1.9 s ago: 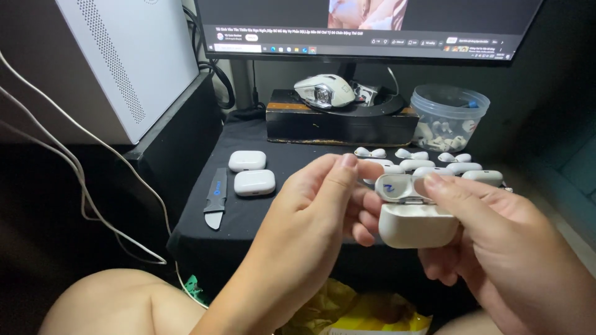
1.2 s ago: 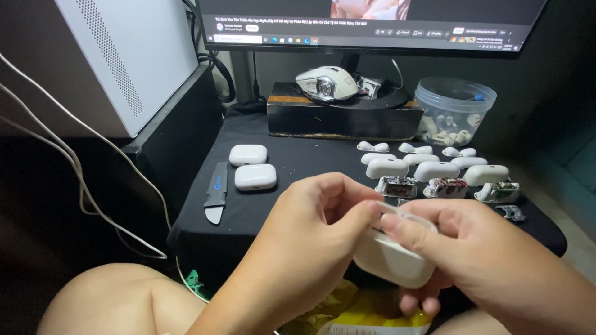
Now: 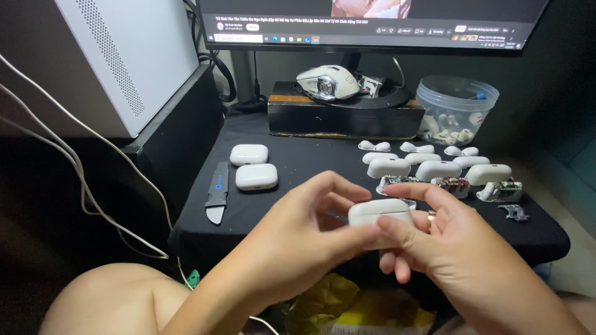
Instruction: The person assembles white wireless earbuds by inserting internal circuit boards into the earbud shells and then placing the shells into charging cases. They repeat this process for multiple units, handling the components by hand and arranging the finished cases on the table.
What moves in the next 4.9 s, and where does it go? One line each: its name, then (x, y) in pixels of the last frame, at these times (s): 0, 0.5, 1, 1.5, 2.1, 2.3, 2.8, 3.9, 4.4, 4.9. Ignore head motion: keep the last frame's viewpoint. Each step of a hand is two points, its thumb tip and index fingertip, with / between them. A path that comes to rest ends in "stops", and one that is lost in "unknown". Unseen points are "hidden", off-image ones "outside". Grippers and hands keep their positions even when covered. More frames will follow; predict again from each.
white earbud charging case: (380, 220) (324, 171) (311, 161) (299, 152) stops
white charging case shell: (388, 167) (388, 167) (388, 167) (399, 154) (449, 169) (454, 172) (459, 170) (450, 215) (482, 204) (477, 202)
circuit board insert: (396, 183) (396, 183) (396, 183) (396, 183) (396, 183) (396, 183) (396, 183) (396, 183) (401, 186) (352, 182)
left hand: (387, 228)/(370, 208) (322, 186)/(316, 163) (320, 155)/(328, 136) (390, 159)/(384, 147) (423, 176)/(427, 156) (429, 180)/(428, 172) (415, 181)/(420, 183) (426, 229)/(419, 234) (387, 189)/(387, 173) (335, 191)/(344, 188)
right hand: (383, 216)/(380, 196) (395, 206)/(386, 196) (397, 212)/(380, 208) (410, 206)/(392, 202) (447, 175)/(408, 153) (442, 186)/(414, 150) (484, 184)/(420, 159) (459, 197)/(439, 172) (517, 187)/(466, 190) (514, 188)/(472, 193)

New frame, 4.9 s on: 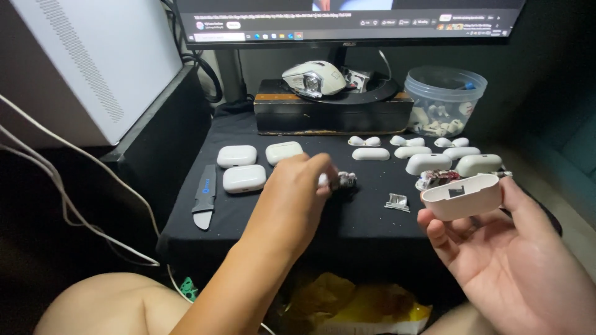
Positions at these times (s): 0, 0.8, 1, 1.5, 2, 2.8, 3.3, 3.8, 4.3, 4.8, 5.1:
white charging case shell: (462, 197) (445, 197) (446, 198) (436, 199) (421, 201) (409, 204) (413, 221) (418, 247) (447, 226) (446, 223) (431, 229)
circuit board insert: (339, 181) (340, 181) (341, 153) (328, 150) (326, 182) (395, 179) (403, 199) (417, 224) (441, 208) (438, 205) (429, 206)
small metal hinge: (398, 203) (398, 203) (398, 203) (398, 203) (398, 203) (398, 203) (398, 203) (398, 203) (397, 196) (396, 187) (416, 205)
left hand: (324, 190)/(333, 186) (347, 191)/(329, 188) (328, 149)/(340, 147) (328, 162)/(319, 126) (321, 160)/(328, 157) (390, 173)/(369, 185) (404, 215)/(392, 205) (408, 227)/(388, 252) (399, 191)/(397, 181) (394, 187)/(391, 184) (415, 202)/(410, 205)
right hand: (502, 179)/(461, 185) (485, 172)/(456, 205) (484, 174)/(452, 198) (472, 171)/(430, 181) (449, 167)/(403, 178) (392, 127)/(328, 148) (389, 140)/(313, 157) (388, 136)/(293, 156) (470, 184)/(427, 191) (470, 182)/(417, 188) (437, 186)/(395, 200)

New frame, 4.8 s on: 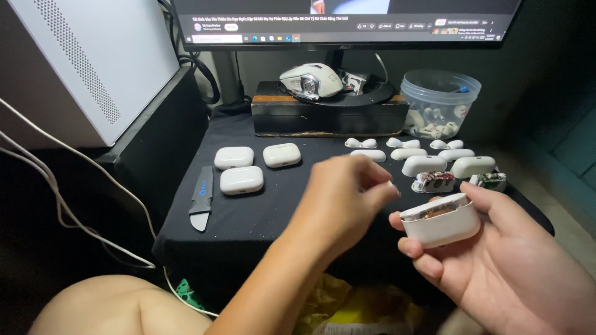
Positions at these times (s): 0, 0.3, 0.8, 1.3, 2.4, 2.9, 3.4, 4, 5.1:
white charging case shell: (442, 225) (430, 231) (426, 230) (429, 225) (427, 234) (427, 236) (425, 230) (429, 231) (431, 231)
small metal hinge: (394, 190) (413, 208) (415, 212) hidden (410, 217) (410, 213) (410, 209) hidden (409, 215)
left hand: (392, 190)/(389, 186) (412, 204)/(407, 207) (409, 206)/(403, 207) (402, 204)/(402, 195) (418, 198)/(400, 207) (418, 204)/(409, 209) (408, 193)/(403, 201) (411, 207)/(402, 213) (401, 193)/(400, 217)
right hand: (467, 185)/(414, 191) (434, 188)/(392, 202) (424, 191)/(375, 189) (426, 184)/(384, 184) (432, 180)/(381, 199) (421, 188)/(395, 210) (427, 185)/(398, 205) (431, 180)/(414, 214) (432, 177)/(394, 227)

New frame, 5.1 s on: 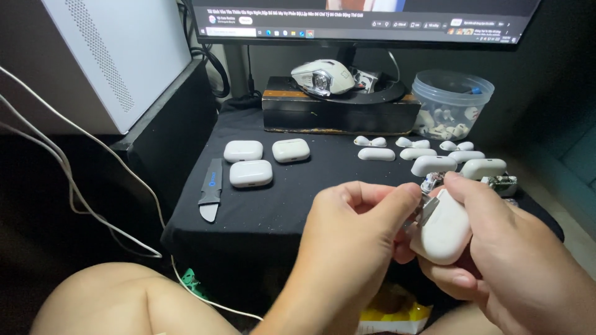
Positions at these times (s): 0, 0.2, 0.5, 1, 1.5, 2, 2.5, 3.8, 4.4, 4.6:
white charging case shell: (442, 229) (440, 235) (426, 203) (422, 210) (425, 215) (426, 200) (456, 216) (450, 231) (438, 208) (440, 209)
circuit board insert: hidden hidden hidden hidden hidden hidden hidden (436, 223) (435, 201) (436, 201)
small metal hinge: (426, 210) (428, 216) (409, 199) (404, 201) (404, 206) (404, 196) (434, 216) (430, 210) (436, 199) hidden
white molded lid liner: (370, 141) (370, 141) (370, 141) (370, 141) (370, 141) (370, 141) (370, 141) (378, 141) (370, 178) (360, 184)
white case lid: (376, 154) (376, 154) (376, 154) (376, 154) (376, 154) (376, 154) (376, 154) (380, 153) (374, 193) (370, 199)
left hand: (417, 189)/(415, 212) (429, 194)/(401, 208) (406, 182)/(402, 180) (397, 183)/(392, 184) (403, 185)/(392, 187) (407, 168)/(406, 182) (430, 188)/(423, 197) (369, 160)/(380, 146) (378, 188)/(358, 196) (338, 186)/(352, 194)
right hand: (446, 175)/(405, 224) (433, 170)/(417, 211) (405, 227)/(395, 176) (400, 237)/(389, 167) (404, 231)/(390, 163) (409, 224)/(390, 173) (472, 169)/(409, 187) (434, 178)/(411, 192) (409, 209)/(412, 183) (423, 188)/(412, 182)

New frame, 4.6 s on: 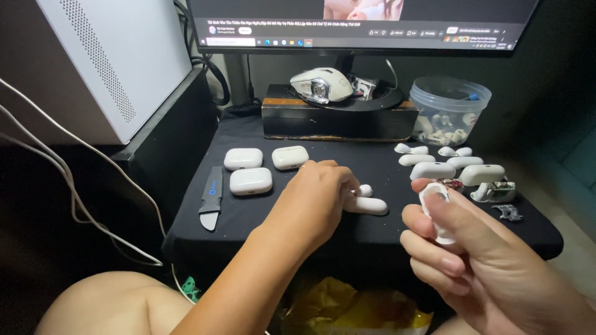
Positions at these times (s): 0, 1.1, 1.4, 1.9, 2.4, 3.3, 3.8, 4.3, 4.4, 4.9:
white charging case shell: (440, 216) (453, 244) (451, 247) (450, 245) (446, 227) (445, 222) (442, 212) (446, 214) (448, 218) (443, 216)
circuit board insert: (436, 208) (452, 237) (451, 241) (444, 237) (438, 216) (431, 211) hidden hidden hidden hidden
small metal hinge: hidden hidden hidden (440, 219) (434, 200) (429, 202) (430, 206) (438, 206) stops
white molded lid liner: (360, 191) (431, 221) (440, 225) (441, 222) (434, 206) hidden hidden hidden hidden hidden
white case lid: (367, 206) (367, 206) (367, 206) (367, 206) (380, 187) (406, 203) (414, 205) (420, 202) stops
left hand: (339, 193)/(352, 201) (414, 203)/(413, 162) (429, 200)/(420, 168) (365, 201)/(370, 185) (378, 195)/(374, 176) (423, 225)/(396, 159) (420, 242)/(412, 172) (424, 267)/(421, 162) (428, 268)/(419, 164) (434, 266)/(419, 169)
right hand: (423, 196)/(411, 189) (472, 160)/(411, 217) (473, 159)/(416, 217) (433, 203)/(410, 213) (449, 190)/(417, 186) (441, 182)/(413, 176) (399, 216)/(390, 180) (392, 216)/(381, 180) (365, 202)/(358, 167) (372, 218)/(363, 185)

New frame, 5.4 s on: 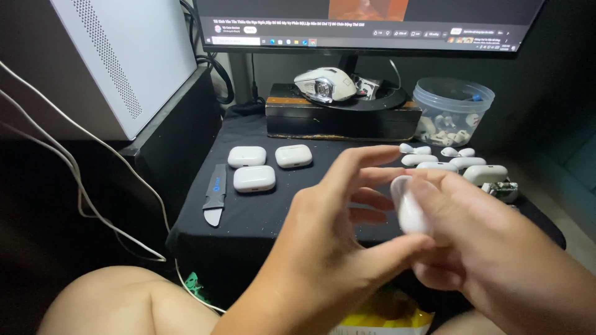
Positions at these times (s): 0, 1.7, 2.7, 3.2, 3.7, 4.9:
white charging case shell: (421, 208) (310, 177) (309, 179) (315, 177) stops
white charging case shell: (437, 167) (437, 167) (444, 137) (454, 143) (446, 167) (518, 187)
red circuit board insert: (447, 187) (447, 187) (447, 187) hidden hidden (401, 164)
left hand: (430, 242)/(404, 160) (306, 185)/(309, 169) (309, 183)/(312, 169) (427, 167)/(415, 152) (428, 189)/(426, 192) (408, 174)/(407, 153)

